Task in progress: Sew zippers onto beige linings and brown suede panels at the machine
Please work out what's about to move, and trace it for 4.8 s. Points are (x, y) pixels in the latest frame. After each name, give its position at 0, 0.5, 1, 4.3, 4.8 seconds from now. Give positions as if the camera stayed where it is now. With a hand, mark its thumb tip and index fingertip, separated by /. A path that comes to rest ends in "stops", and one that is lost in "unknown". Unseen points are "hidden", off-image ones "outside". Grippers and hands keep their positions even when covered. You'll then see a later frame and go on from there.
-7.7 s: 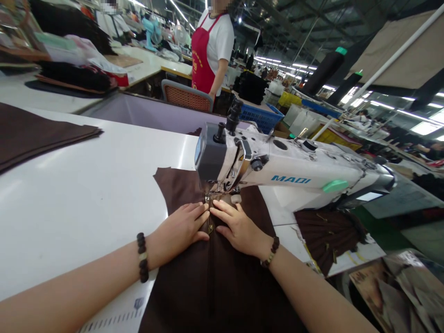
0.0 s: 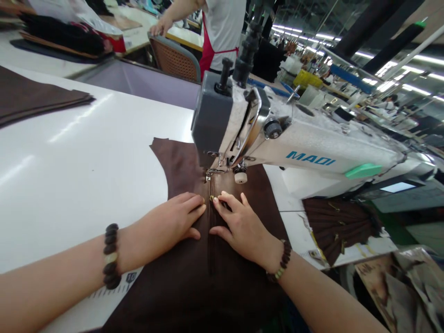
brown suede panel with zipper: (212, 242) (213, 244) (212, 230) hidden hidden
left hand: (199, 235)/(205, 211) (206, 246)/(210, 222) (205, 226)/(208, 206) unknown
right hand: (209, 230)/(212, 200) (213, 221)/(211, 198) (213, 203)/(211, 185) unknown

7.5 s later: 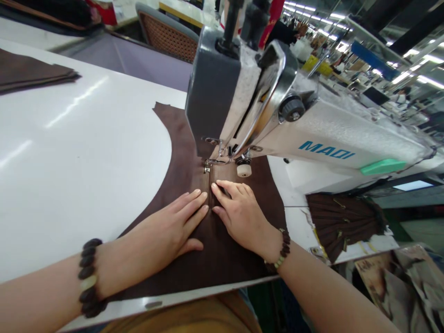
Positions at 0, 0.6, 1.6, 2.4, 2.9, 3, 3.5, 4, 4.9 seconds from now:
brown suede panel with zipper: (211, 196) (212, 184) (210, 182) (211, 182) (210, 182) (211, 181) (213, 174) stops
left hand: (204, 242)/(209, 209) (206, 219)/(211, 191) (204, 222)/(205, 199) (205, 221)/(209, 200) (208, 217)/(211, 197) (207, 215)/(211, 196) (207, 201)/(210, 185) (207, 196)/(208, 183) (205, 196)/(210, 182)
right hand: (213, 207)/(211, 187) (217, 191)/(211, 173) unknown

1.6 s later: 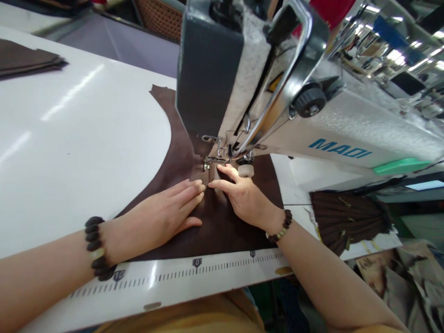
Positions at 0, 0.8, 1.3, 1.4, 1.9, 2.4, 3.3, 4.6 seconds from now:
brown suede panel with zipper: (210, 180) (211, 180) (210, 180) (211, 178) (213, 171) (212, 170) (212, 169) (220, 197)
left hand: (204, 222)/(204, 198) (205, 222)/(209, 198) (207, 217)/(211, 196) (207, 215)/(211, 194) (207, 201)/(211, 183) (206, 195)/(208, 180) (205, 194)/(210, 180) (193, 193)/(193, 173)

